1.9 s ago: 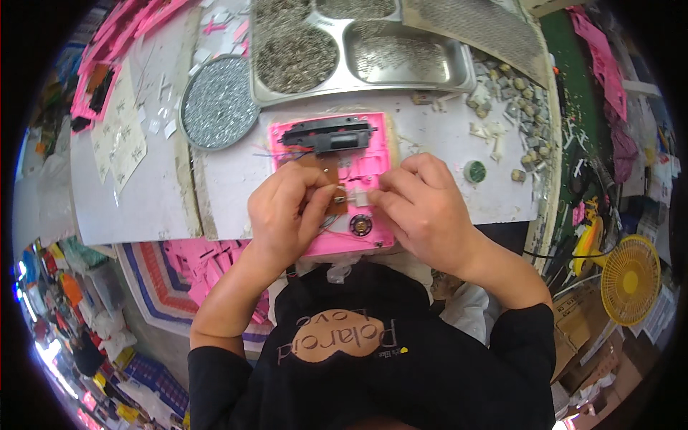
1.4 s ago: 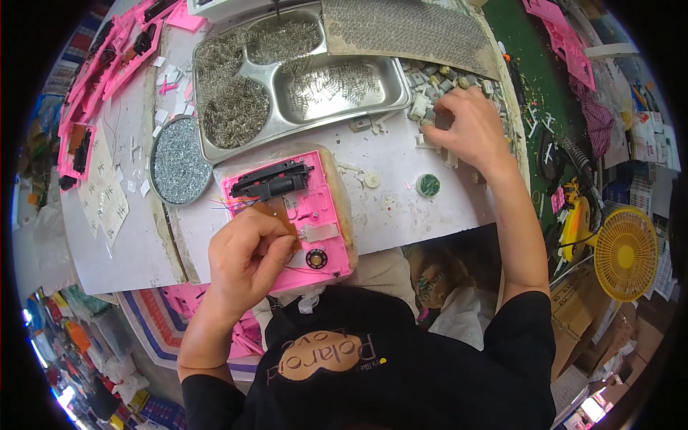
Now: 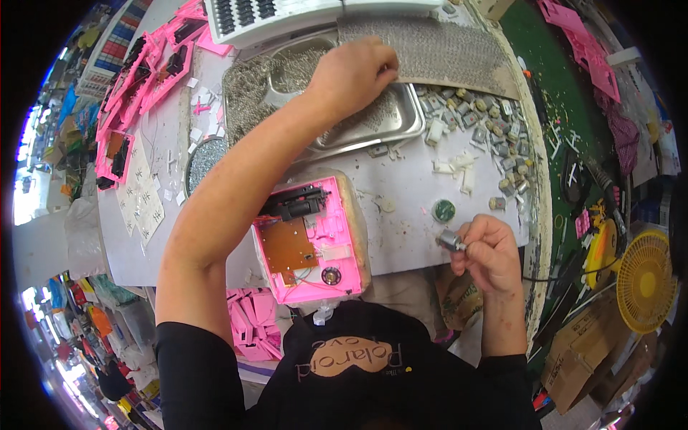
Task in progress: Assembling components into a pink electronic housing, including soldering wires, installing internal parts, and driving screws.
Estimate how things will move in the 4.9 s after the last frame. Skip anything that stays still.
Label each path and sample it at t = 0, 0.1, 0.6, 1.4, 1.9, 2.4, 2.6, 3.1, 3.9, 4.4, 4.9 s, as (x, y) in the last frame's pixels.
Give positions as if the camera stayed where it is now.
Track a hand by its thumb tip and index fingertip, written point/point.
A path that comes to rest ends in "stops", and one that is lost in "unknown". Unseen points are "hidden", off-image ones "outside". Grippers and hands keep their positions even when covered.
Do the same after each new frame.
small silver motor: (450, 242) (463, 229) (453, 204) (366, 262) (366, 270) (352, 290) (352, 287) (377, 240) (373, 234) (342, 219) (333, 223)
tiny metal spring: hidden hidden hidden (358, 280) (348, 277) (344, 294) (342, 289) (363, 244) hidden hidden hidden
yellow and blue wires: (269, 218) (269, 218) (269, 218) (269, 218) (269, 218) (269, 218) (269, 218) (269, 218) (274, 221) (277, 223) (294, 229)
left hand: (390, 72)/(388, 64) (392, 55)/(386, 48) (334, 277)/(338, 266) (351, 284)/(342, 267) (342, 281)/(337, 282) (338, 291)/(335, 286) (332, 291)/(330, 284) (333, 270)/(327, 243) (325, 270)/(309, 234) (267, 237)/(263, 226) (293, 257)/(290, 249)
right hand: (468, 248)/(469, 242) (475, 241)/(478, 233) (460, 216)/(449, 192) (368, 285)/(357, 244) (366, 292)/(360, 257) (360, 300)/(346, 292) (363, 296)/(348, 288) (380, 247)/(373, 236) (375, 246)/(365, 228) (352, 227)/(343, 209) (345, 223)/(330, 207)

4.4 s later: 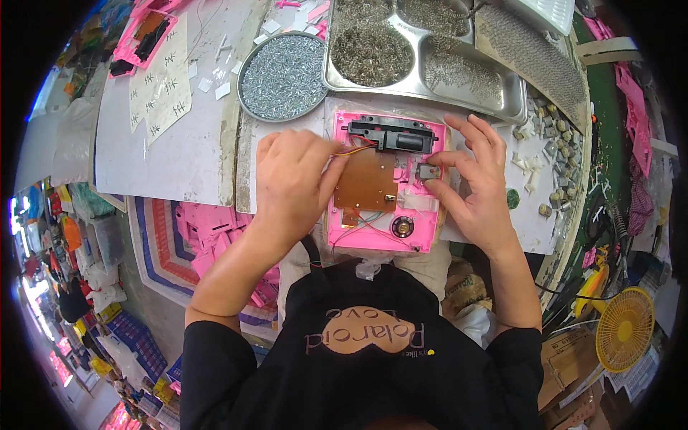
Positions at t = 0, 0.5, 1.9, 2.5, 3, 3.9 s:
yellow and blue wires: (353, 150) (372, 163) hidden hidden hidden hidden
left hand: (335, 161)/(338, 148) (361, 194)/(366, 184) (383, 164)/(383, 156) (384, 174)/(387, 165) (401, 181)/(412, 154) (415, 172)/(416, 165)
right hand: (435, 183)/(437, 162) (439, 176)/(439, 154) (403, 165)/(403, 150) (410, 160)/(412, 153) (419, 171)/(425, 164) (609, 258)/(605, 254)

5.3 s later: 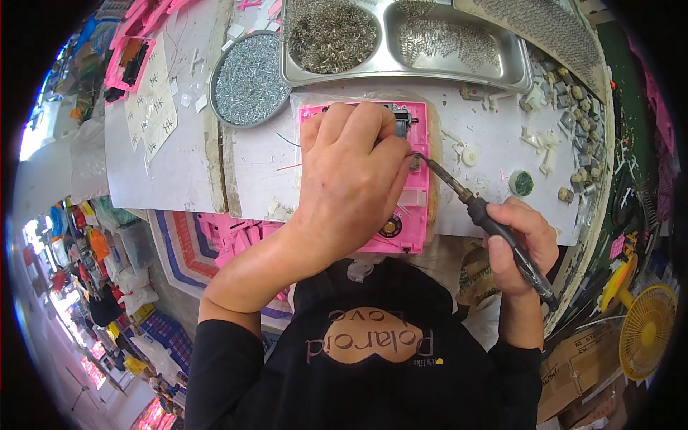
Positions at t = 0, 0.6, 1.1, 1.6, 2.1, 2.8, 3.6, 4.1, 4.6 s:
black soldering iron: (497, 229) (496, 224) (507, 231) (496, 235) (490, 237) (496, 237) (509, 238) (504, 227) (423, 113)
red and blue wires: (289, 155) (289, 155) (289, 155) (289, 155) (289, 155) (289, 155) (289, 155) (332, 143) (373, 145)
left hand: (399, 161)/(402, 152) (400, 161)/(404, 152) (396, 163)/(397, 153) (400, 177)/(403, 167) (400, 180)/(407, 168) (400, 180)/(405, 168) (343, 162)/(343, 116) (340, 162)/(335, 153) (378, 153)/(372, 148)
right hand: (486, 238)/(491, 206) (491, 238)/(497, 206) (500, 242)/(509, 211) (489, 248)/(497, 215) (483, 249)/(489, 218) (488, 251)/(498, 220) (502, 251)/(513, 220) (499, 242)/(509, 205) (396, 146)/(391, 76)

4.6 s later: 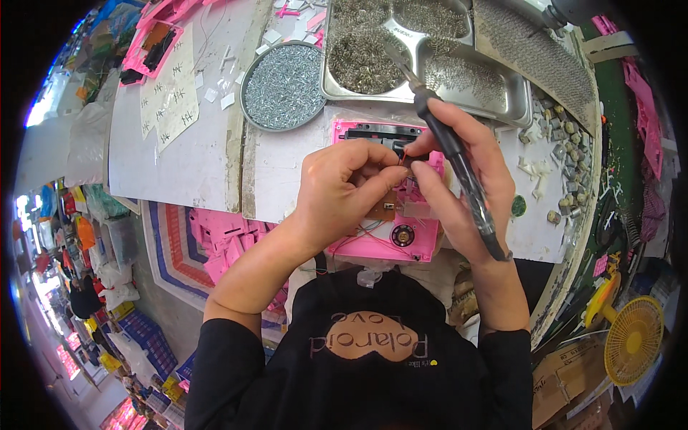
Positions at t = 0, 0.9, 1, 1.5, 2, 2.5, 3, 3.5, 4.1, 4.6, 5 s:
black soldering iron: (447, 140) (436, 145) (438, 144) (492, 183) (464, 229) (461, 226) (463, 227) (464, 225) (459, 218) (464, 224) (481, 239)
red and blue wires: (406, 161) (396, 162) (398, 164) (383, 168) (381, 165) (383, 164) stops
left hand: (400, 170)/(395, 165) (389, 167)/(388, 160) (389, 171)/(388, 165) (383, 171)/(380, 167) (381, 168)/(378, 164) stops
right hand: (420, 165)/(428, 106) (416, 162)/(416, 116) (416, 164)/(420, 120) (463, 202)/(490, 170) (447, 233)/(461, 217) (444, 229)/(457, 214) (446, 230)/(459, 215) (447, 227)/(459, 211) (442, 221)/(453, 205) (447, 225)/(458, 209) (466, 245)/(484, 229)

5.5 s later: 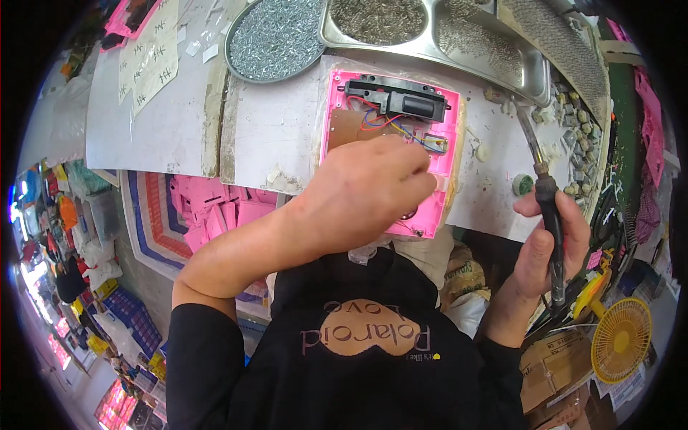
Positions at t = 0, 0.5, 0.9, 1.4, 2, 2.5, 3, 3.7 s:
black soldering iron: (549, 210) (463, 151) (525, 203) (488, 254) (481, 250) (504, 256) (489, 254) (525, 260)
thin white speaker wires: (421, 175) (423, 164) (418, 185) (408, 194) (410, 194) (411, 194) (404, 184) (401, 184)
left hand: (407, 191)/(429, 180) (408, 168)/(405, 163) (405, 184)/(412, 176) (393, 192)/(402, 185) unknown
right hand: (527, 237)/(561, 193) (430, 166)/(448, 121) (483, 216)/(516, 188) (474, 259)/(477, 242) (467, 254)/(469, 236) (491, 261)/(498, 242) (475, 264)/(481, 243) (524, 278)/(534, 249)

